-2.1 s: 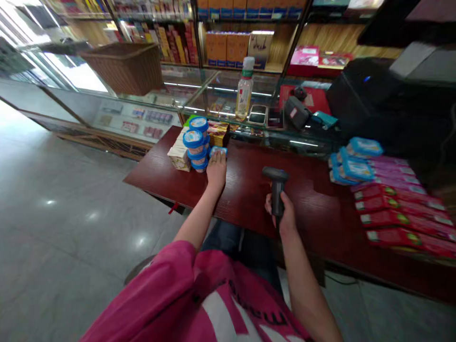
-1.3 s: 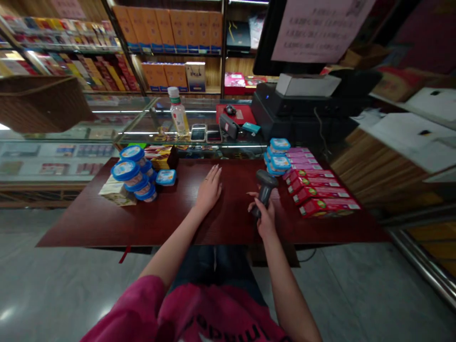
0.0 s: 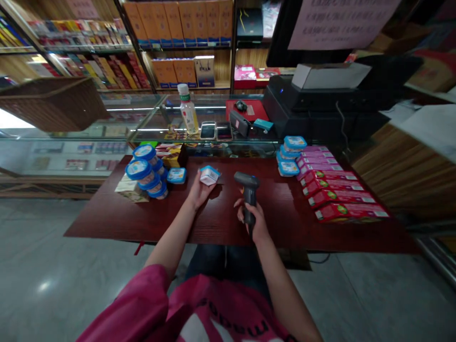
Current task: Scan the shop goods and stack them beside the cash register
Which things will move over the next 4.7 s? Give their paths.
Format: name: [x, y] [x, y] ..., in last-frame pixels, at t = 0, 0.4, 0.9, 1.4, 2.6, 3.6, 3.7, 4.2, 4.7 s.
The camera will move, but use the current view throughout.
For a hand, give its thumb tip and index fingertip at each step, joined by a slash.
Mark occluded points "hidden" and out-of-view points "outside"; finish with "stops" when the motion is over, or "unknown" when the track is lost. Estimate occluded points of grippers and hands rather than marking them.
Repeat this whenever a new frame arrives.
black handheld barcode scanner: [249, 191] [228, 194] [228, 195] [225, 185] [223, 181] [224, 180] [230, 177] [296, 193] [297, 193]
small tub with square blue lid: [209, 176] [205, 176] [204, 176] [186, 174] [175, 172] stops
small tub with square blue lid: [289, 169] [289, 169] [289, 169] [289, 169] [289, 169] [289, 169] [289, 169] [289, 169] [275, 168]
left hand: [200, 169]/[209, 169] [197, 168]/[207, 168] [197, 169]/[206, 169] [191, 175]/[184, 171] [181, 179]/[182, 168] [186, 181]/[190, 167] [186, 181]/[191, 167] [269, 179]/[276, 165] [272, 173]/[276, 164]
right hand: [245, 204]/[241, 194] [225, 211]/[224, 201] [225, 210]/[224, 199] [219, 196]/[224, 192] [220, 190]/[220, 188] [221, 189]/[222, 186] [226, 187]/[227, 185] [281, 204]/[290, 192] [285, 200]/[291, 193]

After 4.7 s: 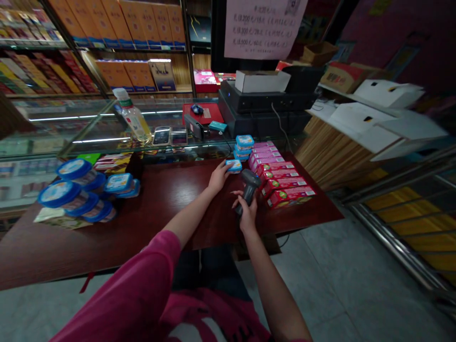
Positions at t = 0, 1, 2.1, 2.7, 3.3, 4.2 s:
black handheld barcode scanner: [249, 187] [187, 186] [180, 195] [198, 185] [195, 187] [193, 189]
small tub with square blue lid: [233, 166] [155, 176] [163, 179] [167, 179] [157, 184] [110, 177]
left hand: [230, 172]/[233, 163] [152, 172]/[165, 171] [152, 170]/[168, 168] [177, 180]/[164, 180] [163, 191]/[162, 183] [119, 187]/[114, 171]
right hand: [239, 195]/[244, 188] [184, 196]/[182, 192] [175, 211]/[177, 201] [192, 196]/[195, 190] [189, 197]/[191, 190] [187, 199]/[191, 195]

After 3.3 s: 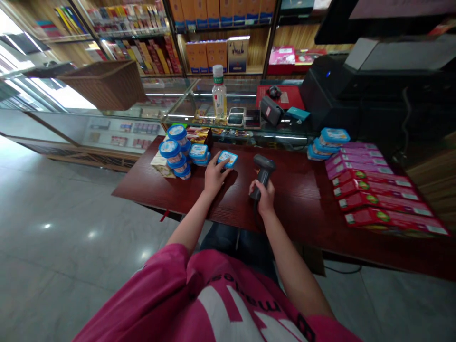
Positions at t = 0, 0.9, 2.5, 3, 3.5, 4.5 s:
black handheld barcode scanner: [263, 172] [262, 174] hidden [323, 183] [272, 175] [257, 178]
small tub with square blue lid: [227, 160] [196, 144] stops
small tub with square blue lid: [334, 137] [334, 137] [333, 136] [287, 147] [232, 169] [227, 162]
left hand: [230, 168]/[231, 160] [200, 154]/[200, 140] [326, 145]/[331, 128] [282, 150]/[281, 143] [226, 152]/[229, 150] [217, 153]/[229, 155]

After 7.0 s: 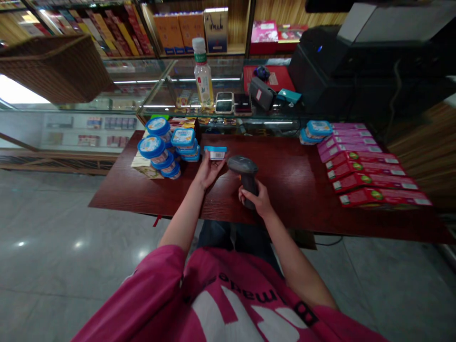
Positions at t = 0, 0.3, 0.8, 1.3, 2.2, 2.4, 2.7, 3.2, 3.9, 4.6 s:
black handheld barcode scanner: [246, 174] [252, 172] [252, 173] [251, 173] [293, 169] [328, 176] [331, 175] [330, 175] [257, 173] [257, 174]
small tub with square blue lid: [216, 153] [223, 157] [183, 124] [181, 128] stops
small tub with square blue lid: [319, 129] [319, 129] [319, 129] [319, 129] [319, 129] [319, 129] [320, 127] [293, 136] [223, 151] [226, 152]
left hand: [210, 148]/[217, 145] [229, 163]/[217, 152] [194, 129]/[181, 124] [193, 128]/[183, 127] [244, 149]/[241, 136] [287, 151]/[291, 135] [314, 141]/[324, 124] [288, 140]/[288, 135] [219, 145]/[220, 139] [218, 144]/[227, 147]
right hand: [241, 189]/[240, 181] [245, 185]/[245, 177] [245, 185]/[246, 180] [246, 185]/[245, 178] [279, 179]/[284, 173] [304, 183]/[315, 175] [309, 181]/[321, 173] [310, 182]/[320, 174] [247, 190]/[250, 182] [248, 192]/[249, 179]

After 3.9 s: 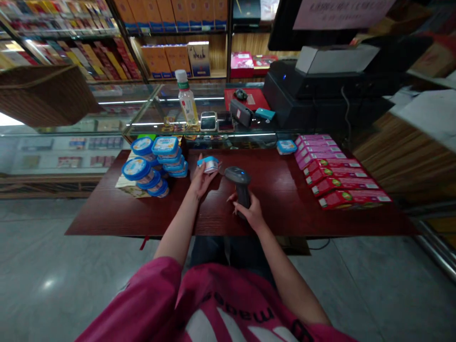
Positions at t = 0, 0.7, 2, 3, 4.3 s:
black handheld barcode scanner: [241, 184] [241, 186] [239, 189] [286, 176] [302, 175]
small tub with square blue lid: [209, 165] [212, 167] [177, 188] [174, 184] [174, 184]
left hand: [204, 160]/[205, 155] [203, 159]/[213, 161] [186, 198]/[185, 187] [235, 187]/[241, 174] [277, 156]/[278, 144]
right hand: [233, 202]/[235, 194] [234, 203]/[234, 191] [233, 205]/[234, 193] [274, 185]/[279, 178] [290, 183]/[295, 178]

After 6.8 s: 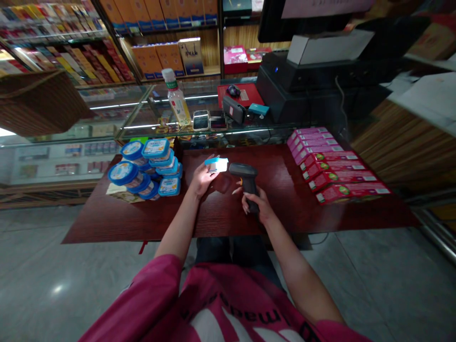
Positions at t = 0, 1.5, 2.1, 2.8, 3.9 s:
black handheld barcode scanner: [247, 180] [248, 182] [293, 195] [393, 253] [250, 184]
small tub with square blue lid: [217, 165] [164, 185] [164, 181] stops
long red snack box: [353, 192] [353, 192] [353, 192] [336, 203] [223, 161]
left hand: [211, 164]/[215, 157] [175, 186]/[168, 184] [236, 188]/[233, 176] [307, 202]/[320, 193] [208, 174]/[213, 161]
right hand: [244, 193]/[242, 188] [245, 193]/[242, 186] [279, 207]/[283, 201] [363, 249]/[374, 248] [251, 197]/[248, 191]

